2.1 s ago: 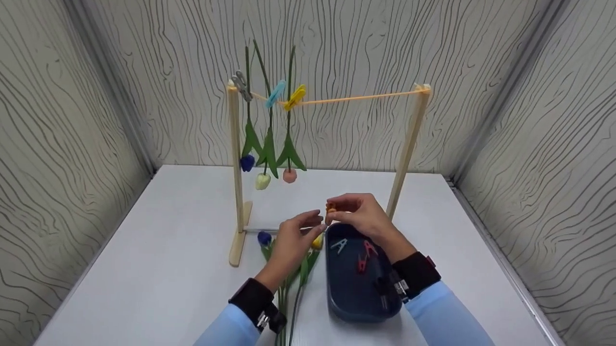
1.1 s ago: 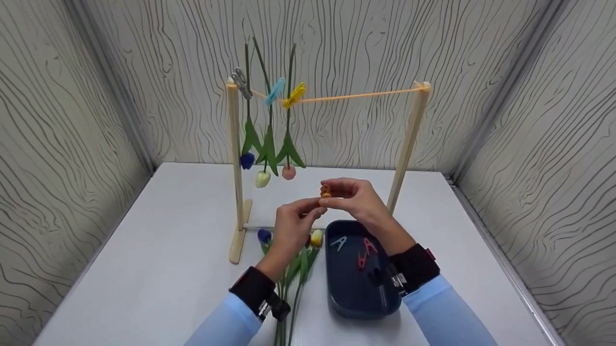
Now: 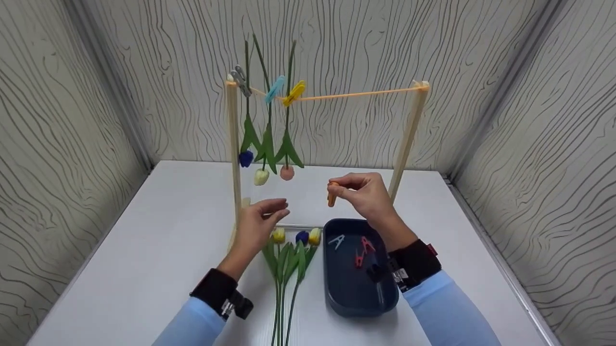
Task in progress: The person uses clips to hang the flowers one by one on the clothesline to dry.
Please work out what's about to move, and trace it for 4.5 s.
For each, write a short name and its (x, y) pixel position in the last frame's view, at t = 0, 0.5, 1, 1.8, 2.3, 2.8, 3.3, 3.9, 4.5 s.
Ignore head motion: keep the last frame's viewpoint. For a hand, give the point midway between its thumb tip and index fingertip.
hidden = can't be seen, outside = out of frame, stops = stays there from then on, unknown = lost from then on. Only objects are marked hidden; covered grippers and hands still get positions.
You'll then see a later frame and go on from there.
orange clothespin: (332, 194) (335, 193) (336, 193) (336, 199) (337, 199) (341, 197) (342, 189) (347, 181) hidden
yellow-orange tulip: (298, 282) (298, 282) (298, 282) (300, 280) (300, 280) (312, 280) (314, 251) (312, 156) hidden
left hand: (295, 217) (297, 274) (313, 283) (308, 288) (311, 289) (318, 286) (322, 255) (319, 168) unknown
right hand: (336, 194) (340, 192) (340, 193) (342, 199) (345, 199) (348, 197) (349, 191) (354, 183) unknown

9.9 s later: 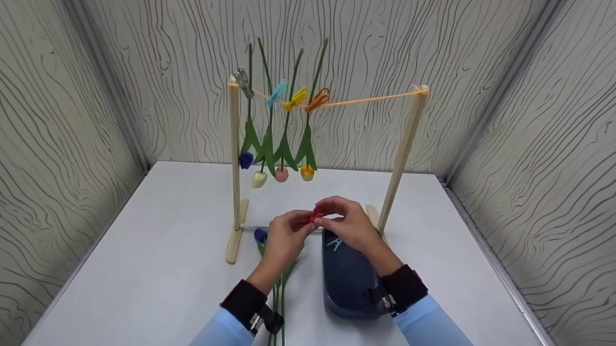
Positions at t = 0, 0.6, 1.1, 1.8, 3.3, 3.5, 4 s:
red clothespin: (316, 214) (312, 205) (321, 212) (329, 214) (359, 170) (364, 148) hidden
dark blue tulip: (284, 284) (284, 284) (284, 284) (285, 283) (322, 168) (332, 146) hidden
left hand: (325, 227) (324, 222) (316, 220) (298, 285) (333, 183) (341, 162) unknown
right hand: (323, 221) (320, 213) (328, 209) (336, 210) (369, 168) (373, 146) unknown

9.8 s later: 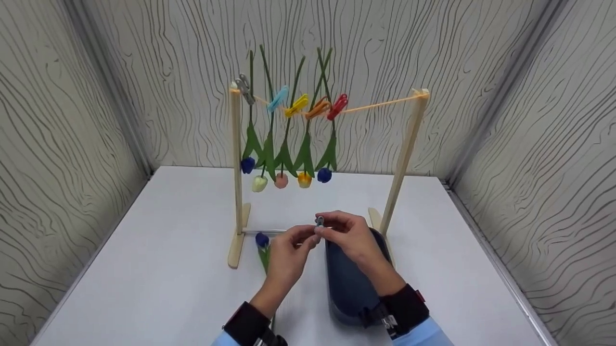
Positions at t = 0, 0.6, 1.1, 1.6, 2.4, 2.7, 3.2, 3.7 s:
gray-blue clothespin: (320, 225) (318, 227) (330, 226) (333, 228) (345, 205) (363, 174) (372, 152) hidden
yellow tulip: hidden hidden (276, 288) (290, 289) (307, 203) (332, 181) (337, 175) hidden
left hand: (326, 239) (323, 236) (288, 292) (298, 292) (318, 217) (340, 192) (346, 191) unknown
right hand: (324, 231) (324, 225) (337, 223) (341, 224) (356, 203) (375, 173) (386, 151) unknown

